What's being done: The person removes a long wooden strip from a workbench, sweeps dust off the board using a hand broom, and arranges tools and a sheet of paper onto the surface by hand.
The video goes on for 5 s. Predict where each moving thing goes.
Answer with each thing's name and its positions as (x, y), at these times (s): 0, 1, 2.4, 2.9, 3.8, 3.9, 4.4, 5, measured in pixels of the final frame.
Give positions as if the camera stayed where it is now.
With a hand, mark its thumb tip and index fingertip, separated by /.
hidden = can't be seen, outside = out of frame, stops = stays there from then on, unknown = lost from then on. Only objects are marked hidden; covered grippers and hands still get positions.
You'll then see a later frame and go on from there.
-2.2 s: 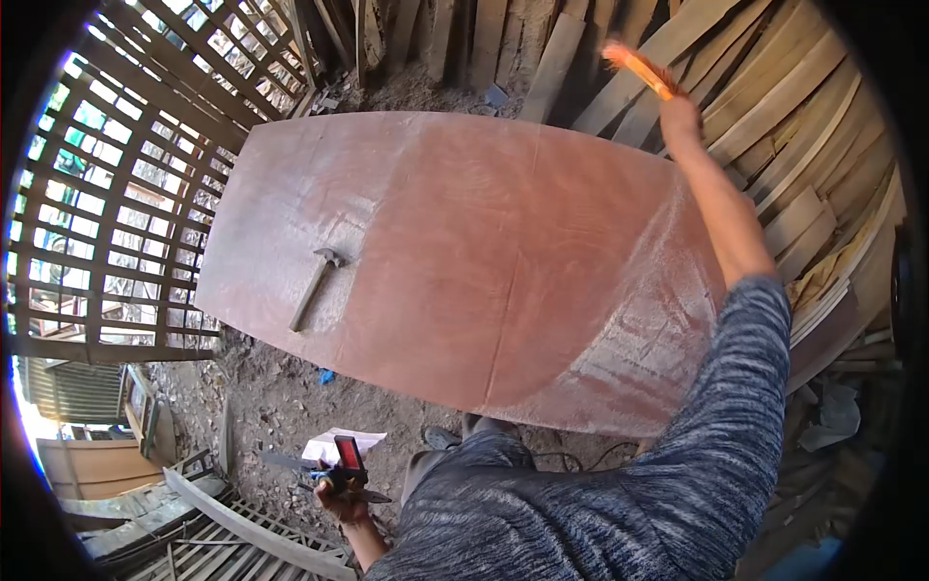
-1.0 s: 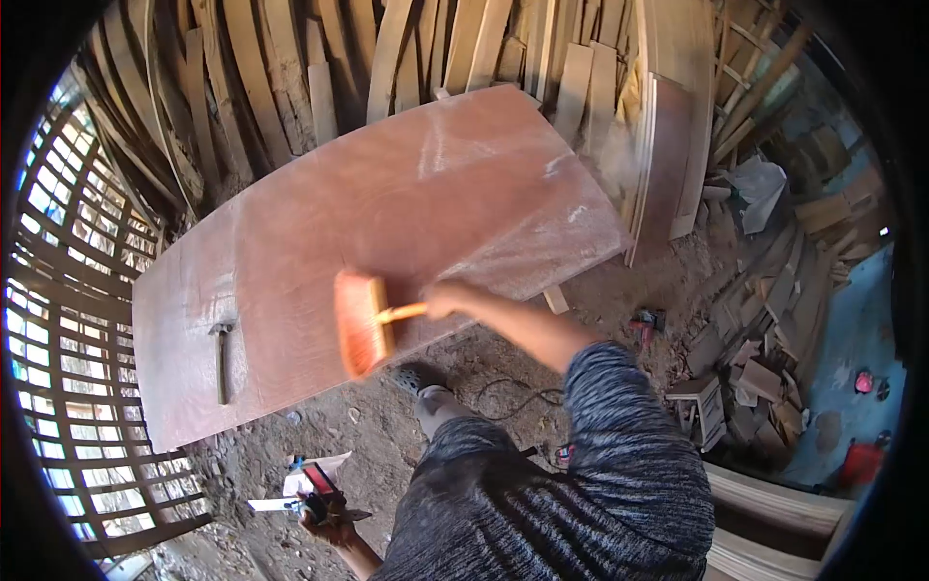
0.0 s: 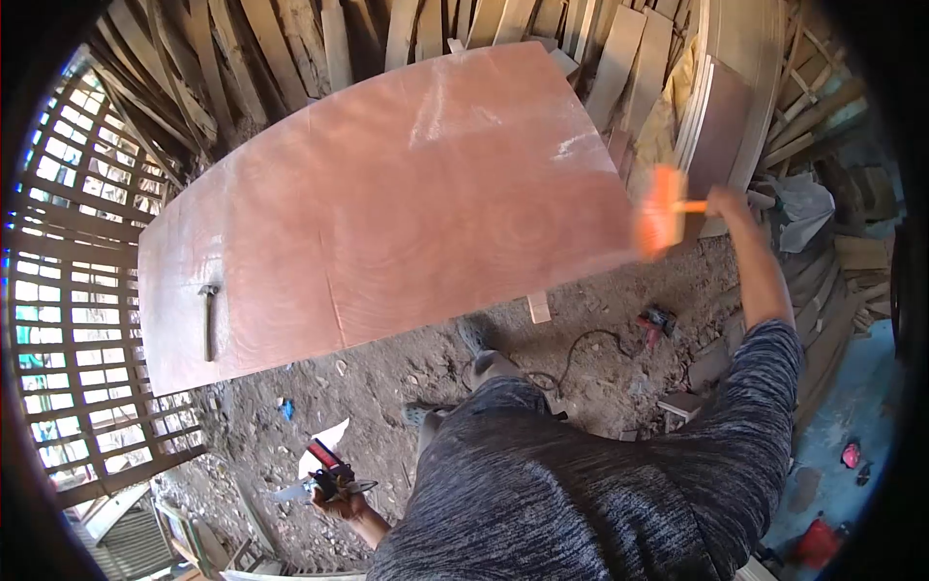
orange hand broom: (668, 209) (723, 189) outside (423, 151) (365, 4) (337, 56) (530, 6) (554, 14)
bunch of hand tools and paper: (325, 469) (379, 531) (423, 400) (428, 405) (438, 431) (444, 432) (428, 400) (423, 389)
left hand: (309, 494)/(305, 474) (371, 548)/(365, 532) (417, 430)/(404, 414) (423, 432)/(406, 419) (441, 457)/(428, 452) (440, 458)/(430, 449) (418, 430)/(411, 417) (418, 425)/(407, 404)
right hand: (711, 208)/(717, 208) (710, 212)/(709, 218) outside (453, 107)/(463, 96) (387, 19)/(390, 14) (390, 42)/(390, 39) (552, 4)/outside (572, 15)/(575, 13)

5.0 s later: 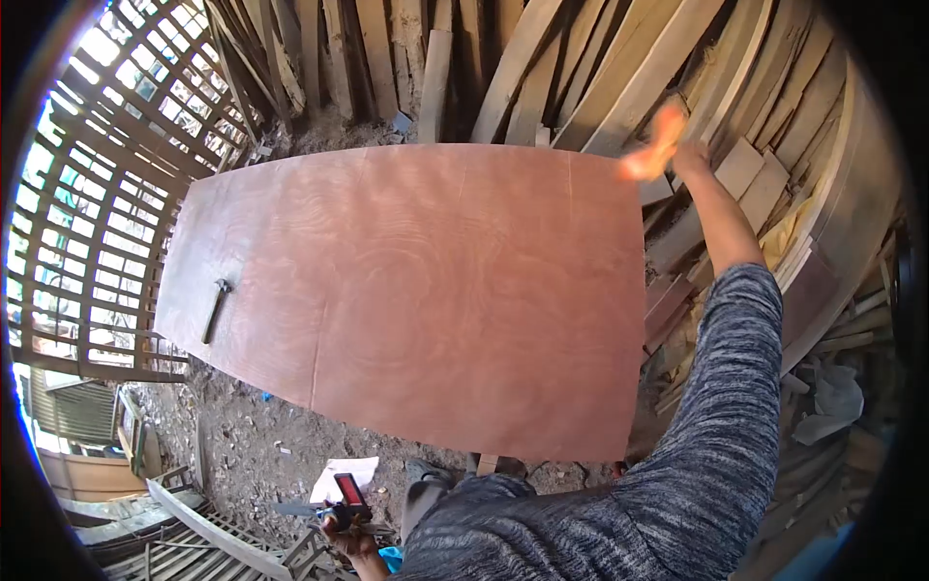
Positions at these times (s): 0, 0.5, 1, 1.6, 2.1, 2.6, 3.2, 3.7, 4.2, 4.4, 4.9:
orange hand broom: (659, 147) (651, 316) (488, 420) (481, 446) (233, 391) (194, 253) (227, 184) (385, 50) (468, 202) (417, 112) (426, 384)
bunch of hand tools and paper: (341, 498) (343, 493) (330, 501) (278, 541) (264, 520) (196, 461) (173, 410) (168, 392) (170, 372) (173, 375) (174, 379)
left hand: (322, 523)/(324, 502) (323, 507)/(327, 490) (313, 510)/(320, 491) (272, 549)/(271, 537) (256, 528)/(257, 520) (185, 466)/(189, 459) (160, 419)/(165, 411) (155, 395)/(162, 387) (156, 372)/(166, 366) (158, 375)/(168, 369) (160, 380)/(169, 370)
right hand: (679, 156)/(684, 154) (715, 318)/(717, 323) (558, 458)/(572, 456) (575, 525)/(587, 515) (241, 362)/(250, 351) (209, 226)/(214, 222) (242, 156)/(246, 155) (402, 84)/(411, 80) (506, 205)/(517, 208) (430, 167)/(440, 172) (443, 457)/(457, 456)

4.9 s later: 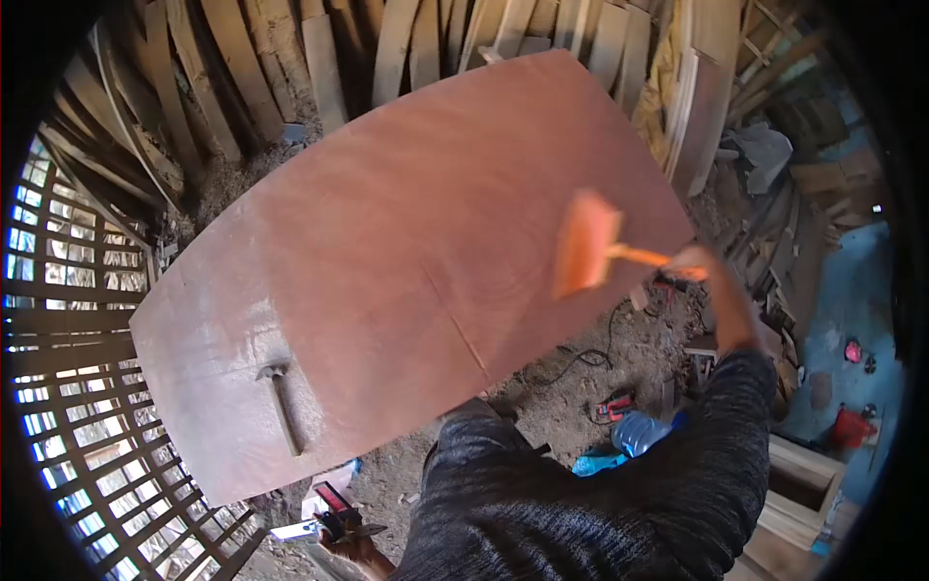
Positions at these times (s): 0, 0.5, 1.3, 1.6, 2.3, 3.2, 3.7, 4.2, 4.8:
orange hand broom: (601, 247) (458, 372) (609, 220) (477, 216) (453, 131) (652, 101) (615, 257) (646, 223) (785, 222)
bunch of hand tools and paper: (331, 516) (423, 544) (457, 502) (463, 471) (477, 435) (474, 387) (475, 397) (456, 468) (446, 510)
left hand: (319, 535)/(314, 514) (409, 560)/(401, 543) (445, 531)/(433, 512) (457, 498)/(441, 480) (462, 448)/(448, 428) (462, 413)/(454, 386) (462, 414)/(454, 388) (442, 485)/(436, 465) (442, 533)/(430, 515)
right hand: (665, 272)/(666, 268) (573, 399)/(571, 390) (695, 259)/(689, 258) (556, 211)/(553, 210) (542, 117)/(537, 116) (695, 125)/(696, 124) (688, 268)/(686, 266) (718, 289)/(714, 285) (778, 256)/(781, 260)

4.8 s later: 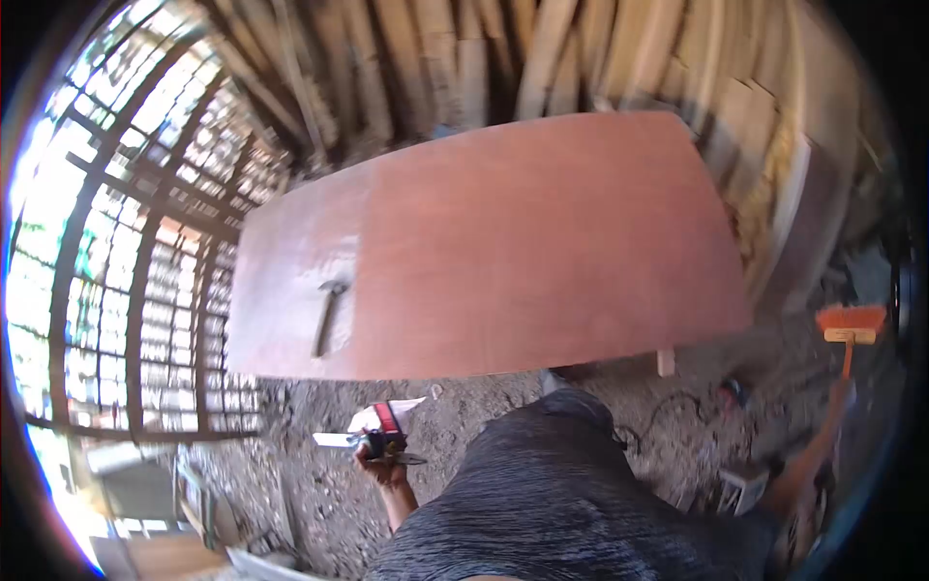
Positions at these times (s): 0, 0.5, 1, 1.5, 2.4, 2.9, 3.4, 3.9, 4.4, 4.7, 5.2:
orange hand broom: (851, 333) (618, 239) (630, 243) (630, 243) (630, 243) (630, 243) (630, 243) (633, 243) (601, 167) (383, 220) (375, 370)
claw hammer: (325, 315) (325, 315) (325, 315) (325, 317) (315, 304) (417, 319) (571, 324) (556, 319) stops
bunch of hand tools and paper: (377, 434) (369, 496) (347, 534) (315, 519) (335, 542) (343, 543) (362, 531) (365, 494) (366, 509) (350, 510) (351, 534)
left hand: (360, 448)/(363, 430) (359, 513)/(358, 496) (339, 543)/(337, 531) (311, 535)/(310, 528) (329, 556)/(328, 548) (336, 554)/(334, 545) (348, 543)/(348, 531) (355, 512)/(353, 496) (357, 518)/(353, 506) (344, 525)/(341, 514) (345, 549)/(345, 542)
right hand: (831, 367)/(834, 375) (613, 304)/(611, 315) (397, 324)/(405, 311) (309, 325)/(324, 299) (299, 304)/(305, 304) (398, 336)/(403, 331) (564, 358)/(574, 342) (612, 314)/(627, 316) (591, 239)/(593, 238) (410, 260)/(409, 250) (305, 339)/(308, 335)

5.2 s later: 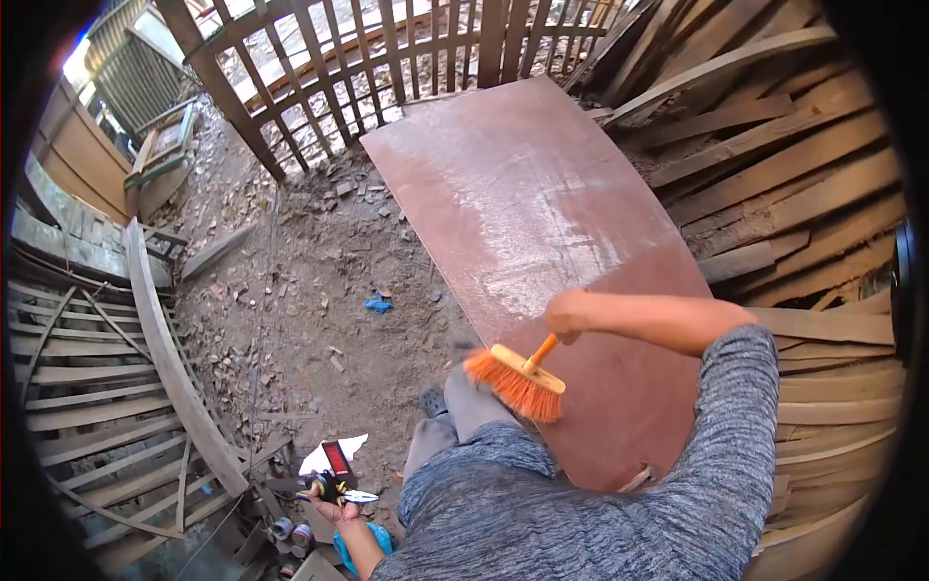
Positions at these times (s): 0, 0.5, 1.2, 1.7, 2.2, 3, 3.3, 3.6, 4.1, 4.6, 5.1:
orange hand broom: (523, 376) (517, 127) (467, 153) (417, 53) (422, 34) (424, 63) (502, 181) (526, 118) (623, 186) (562, 248) (551, 231)
bunch of hand tools and paper: (332, 474) (317, 427) (289, 389) (244, 370) (252, 298) (240, 271) (231, 293) (232, 329) (240, 328) (301, 299) (352, 283)
left hand: (313, 484)/(312, 469) (299, 437)/(297, 422) (271, 402)/(271, 389) (227, 382)/(230, 371) (231, 311)/(235, 309) (222, 278)/(225, 274) (213, 302)/(220, 293) (216, 336)/(222, 328) (221, 330)/(229, 323) (273, 298)/(283, 291) (327, 270)/(335, 264)
right hand: (570, 333)/(569, 327) (579, 106)/(582, 105) (526, 106)/(528, 107) (438, 61)/(440, 59) (431, 34)/(434, 32) (459, 53)/(471, 55) (536, 131)/(543, 130) (555, 123)/(563, 127) (632, 189)/(636, 187) (633, 233)/(640, 233) (638, 231)/(642, 235)

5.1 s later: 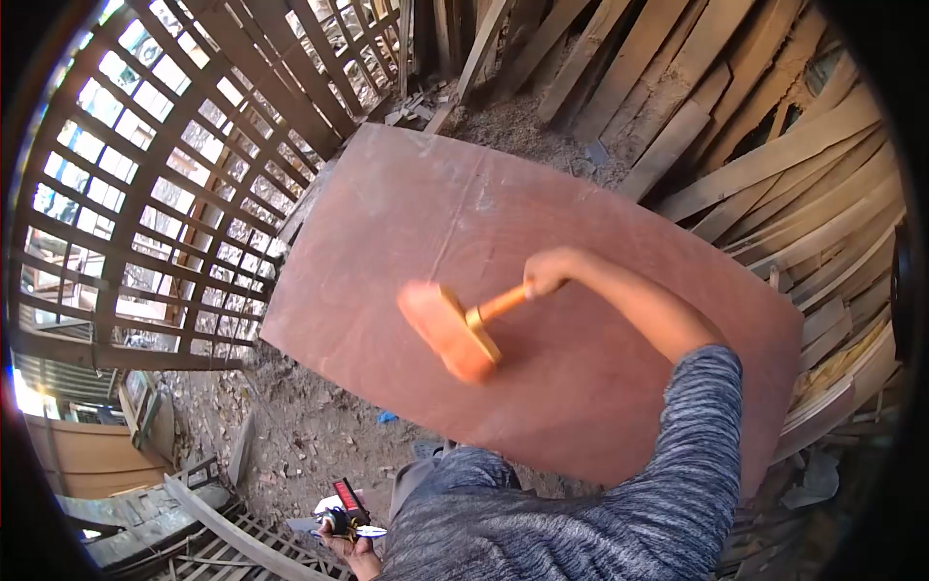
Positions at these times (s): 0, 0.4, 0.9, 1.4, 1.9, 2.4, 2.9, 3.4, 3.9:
orange hand broom: (463, 324) (610, 98) (618, 251) (692, 298) (430, 228) (654, 118) (351, 350) (253, 367) (307, 103)
bunch of hand tools and paper: (343, 514) (333, 500) (335, 487) (333, 499) (331, 498) (323, 501) (277, 489) (249, 496) (235, 448)
left hand: (321, 523)/(322, 509) (315, 516)/(315, 499) (313, 501)/(314, 485) (314, 513)/(314, 498) (313, 513)/(314, 496) (307, 512)/(307, 495) (267, 499)/(269, 483) (238, 505)/(241, 496) (220, 455)/(226, 448)
right hand: (545, 284)/(553, 281) (641, 149)/(647, 146) (667, 225)/(672, 220) (695, 235)/(704, 239) (530, 223)/(532, 221) (674, 173)/(677, 173) (425, 357)/(431, 352) (286, 325)/(296, 318) (340, 94)/(348, 92)

